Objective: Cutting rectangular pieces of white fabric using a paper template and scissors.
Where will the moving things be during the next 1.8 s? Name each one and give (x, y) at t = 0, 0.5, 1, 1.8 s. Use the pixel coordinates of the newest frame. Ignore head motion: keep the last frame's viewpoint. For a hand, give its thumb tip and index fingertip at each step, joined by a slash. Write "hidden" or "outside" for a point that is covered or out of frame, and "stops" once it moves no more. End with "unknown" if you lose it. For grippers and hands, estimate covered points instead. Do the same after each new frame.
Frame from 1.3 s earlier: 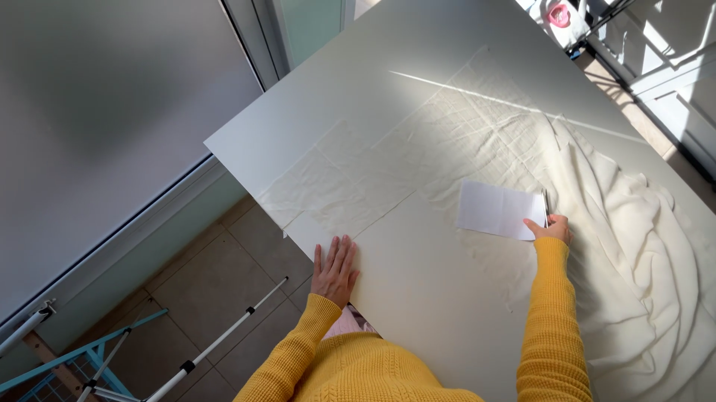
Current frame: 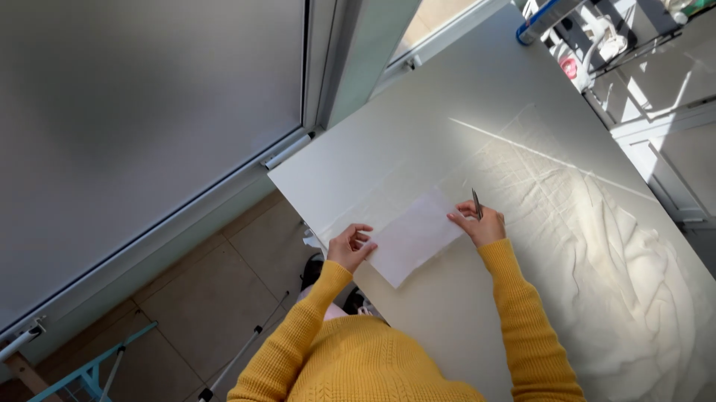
white rectangular paper template: (413, 238) (387, 187) (384, 187) (383, 192)
slim silver pen: (477, 204) (434, 154) (430, 158) (430, 162)
left hand: (376, 245)/(370, 231) (353, 199)/(347, 187) (350, 212)/(354, 202) (363, 244)/(371, 222)
right hand: (450, 217)/(458, 212) (417, 168)/(421, 167) (413, 172)/(417, 169) (415, 176)/(419, 171)

